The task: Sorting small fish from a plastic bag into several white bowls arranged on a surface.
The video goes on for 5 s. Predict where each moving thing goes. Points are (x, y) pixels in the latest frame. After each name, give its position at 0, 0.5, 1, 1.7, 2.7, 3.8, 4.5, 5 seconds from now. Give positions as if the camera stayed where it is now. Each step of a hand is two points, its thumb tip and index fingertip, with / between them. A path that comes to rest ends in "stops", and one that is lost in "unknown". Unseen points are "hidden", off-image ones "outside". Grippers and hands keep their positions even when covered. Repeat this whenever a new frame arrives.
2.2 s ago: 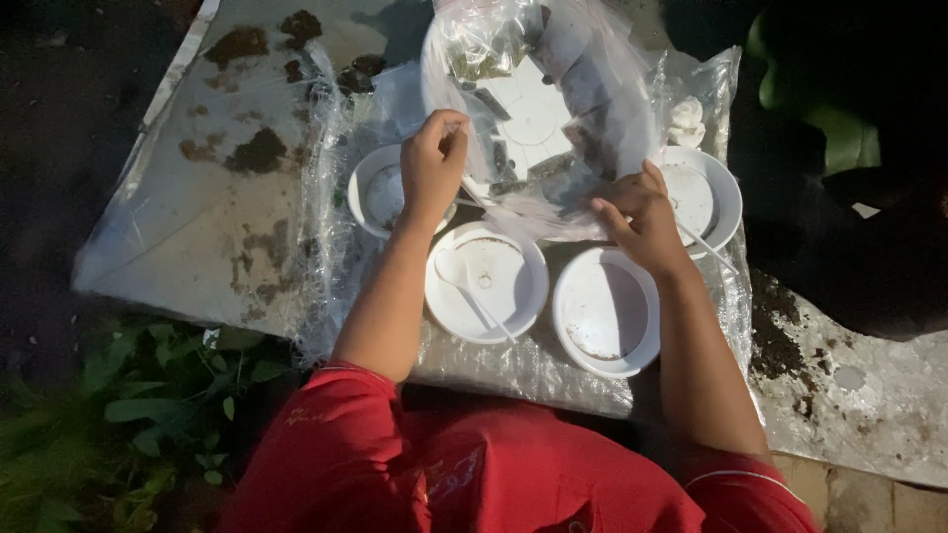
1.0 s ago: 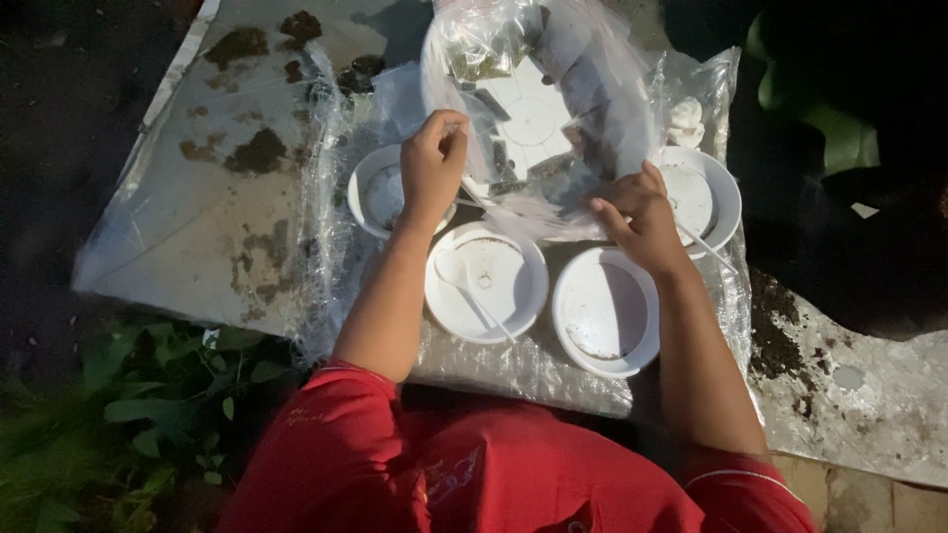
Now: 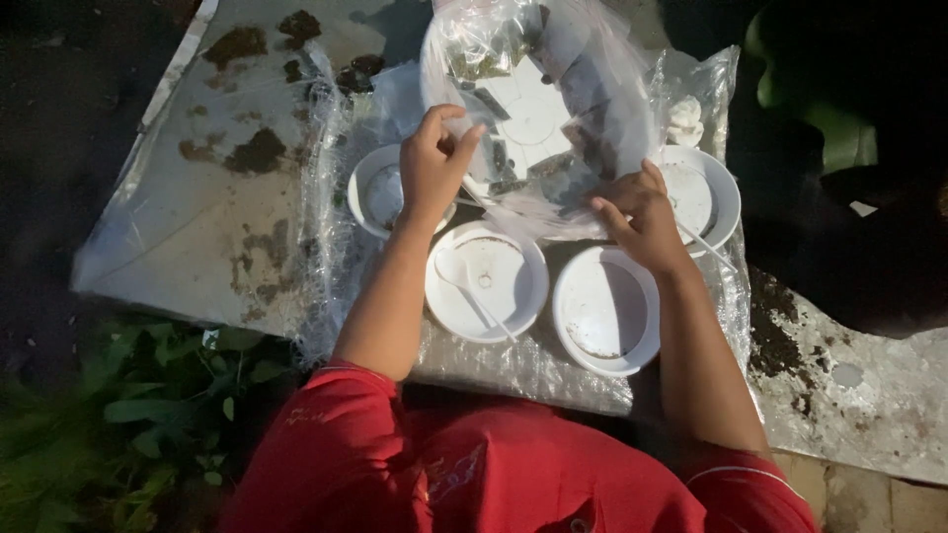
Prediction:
clear plastic bags bunch: (536, 118) (529, 136) (531, 147) (522, 154) (529, 156) stops
left hand: (473, 131)/(464, 119) (457, 129)/(459, 107) (456, 133)/(463, 114) (512, 164)/(508, 166) (512, 179)/(510, 160) (523, 212)/(524, 182) (511, 191)/(517, 195) (513, 179)/(513, 180)
right hand: (589, 201)/(597, 220) (582, 208)/(578, 199) (552, 160)/(549, 188) (530, 189)/(529, 175) (524, 270)/(515, 196) (568, 236)/(567, 195) (573, 195)/(565, 198) (563, 253)/(537, 227)

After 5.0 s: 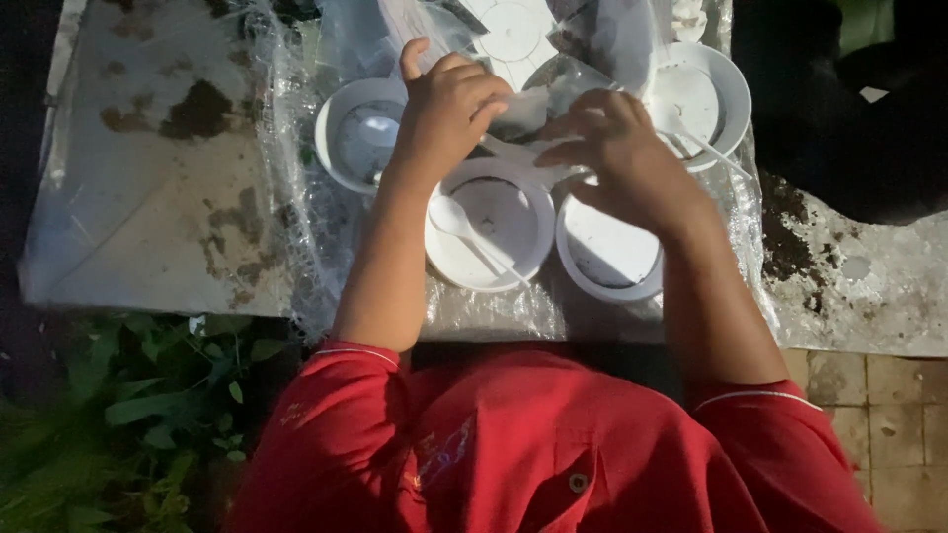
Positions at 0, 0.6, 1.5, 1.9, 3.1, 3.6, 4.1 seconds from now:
clear plastic bags bunch: (521, 74) (522, 69) (519, 67) (523, 68) (516, 57) stops
left hand: (503, 105)/(503, 106) (516, 135)/(550, 106) (522, 126)/(533, 112) (532, 152)/(541, 114) (553, 151)/(536, 137) (552, 146)/(538, 129) (553, 145)/(541, 127)
right hand: (570, 183)/(540, 158) (549, 144)/(549, 136) (664, 110)/(612, 116) (571, 202)/(586, 135) (625, 4)/outside unknown

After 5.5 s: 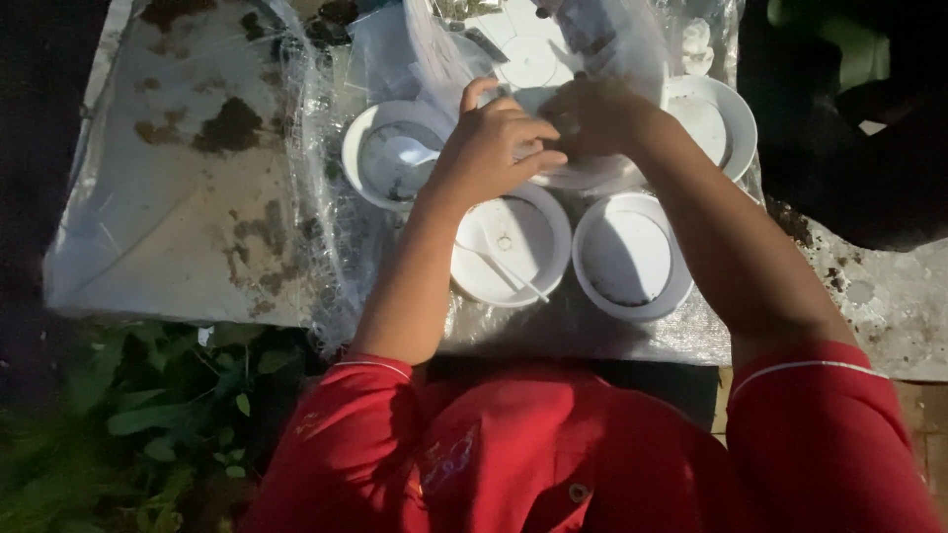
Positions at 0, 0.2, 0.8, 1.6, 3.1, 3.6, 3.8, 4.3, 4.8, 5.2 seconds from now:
clear plastic bags bunch: (536, 77) (537, 77) (539, 78) (537, 45) (522, 38) (526, 44) (528, 43) (545, 54) (535, 54) (537, 54)
left hand: (563, 162)/(554, 145) (563, 157)/(553, 139) (556, 147)/(549, 140) (561, 137)/(554, 125) (559, 134)/(546, 130) (559, 132)/(548, 123) (561, 137)/(552, 123) (560, 137)/(550, 125) (550, 138)/(542, 134) (511, 142)/(523, 150)
right hand: (557, 147)/(551, 132) (579, 140)/(585, 145) (580, 86)/(572, 84) outside unknown

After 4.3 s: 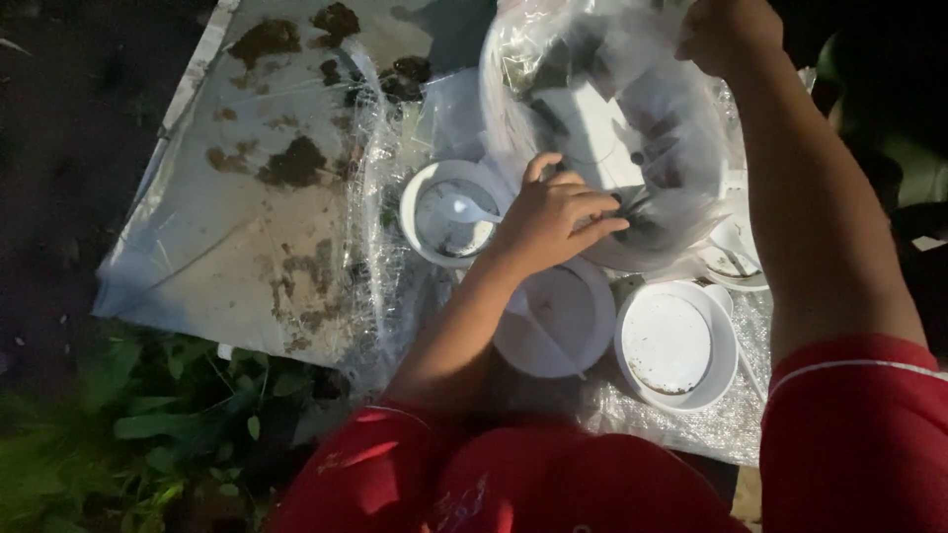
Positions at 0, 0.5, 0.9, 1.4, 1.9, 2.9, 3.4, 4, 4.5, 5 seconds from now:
clear plastic bags bunch: (607, 133) (599, 135) (601, 134) (600, 133) (609, 132) (609, 137) (603, 140) (603, 143) (605, 152) (606, 154)
left hand: (623, 226)/(612, 211) (611, 223)/(602, 217) (567, 216)/(578, 225) (588, 226)/(581, 223) (506, 141)/(499, 115) (489, 138)/(473, 106) (492, 138)/(500, 118) (497, 142)/(470, 116) (528, 143)/(490, 103) (512, 152)/(492, 102)
right hand: (683, 55)/(694, 36) (611, 41)/(589, 6) (560, 51)/(539, 22) (530, 37)/(525, 14) (499, 121)/(540, 137) (511, 124)/(539, 125) (561, 152)/(541, 126) (555, 155)/(580, 183) (571, 224)/(579, 220) (578, 214)/(596, 227)

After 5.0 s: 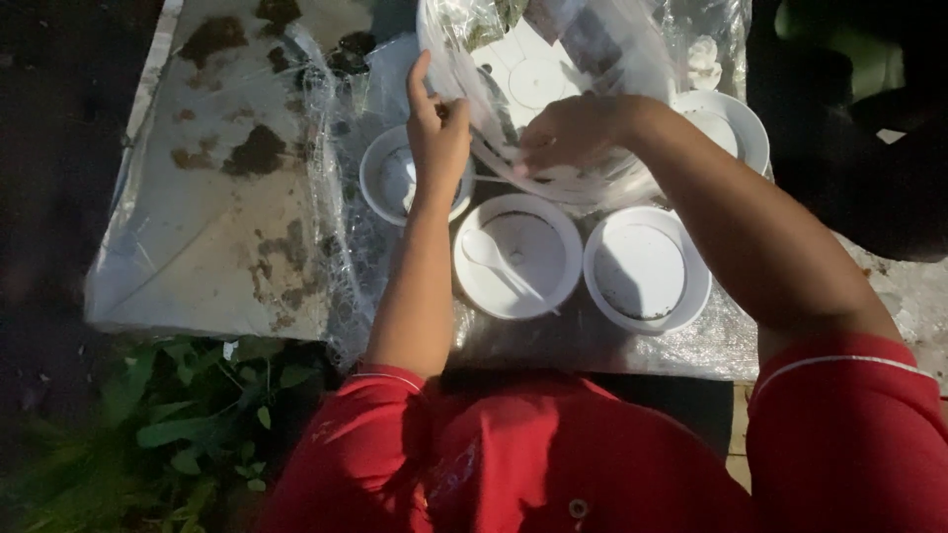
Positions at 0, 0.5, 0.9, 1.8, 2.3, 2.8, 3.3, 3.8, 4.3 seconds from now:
clear plastic bags bunch: (545, 89) (546, 88) (545, 87) (545, 85) (541, 89) (545, 90) (548, 80) (543, 68) (545, 64)
left hand: (455, 103)/(428, 55) (453, 97)/(427, 57) (437, 84)/(421, 61) (435, 84)/(430, 70) (445, 85)/(436, 69) (439, 84)/(432, 62) (494, 97)/(445, 47) (534, 132)/(511, 160) (533, 133)/(504, 168)
right hand: (527, 153)/(547, 164) (540, 125)/(536, 136) (533, 111)/(522, 96) (507, 107)/(481, 87) (535, 105)/(520, 102) (616, 111)/(604, 123) (579, 140)/(593, 156) (590, 111)/(596, 133) (581, 151)/(575, 140)

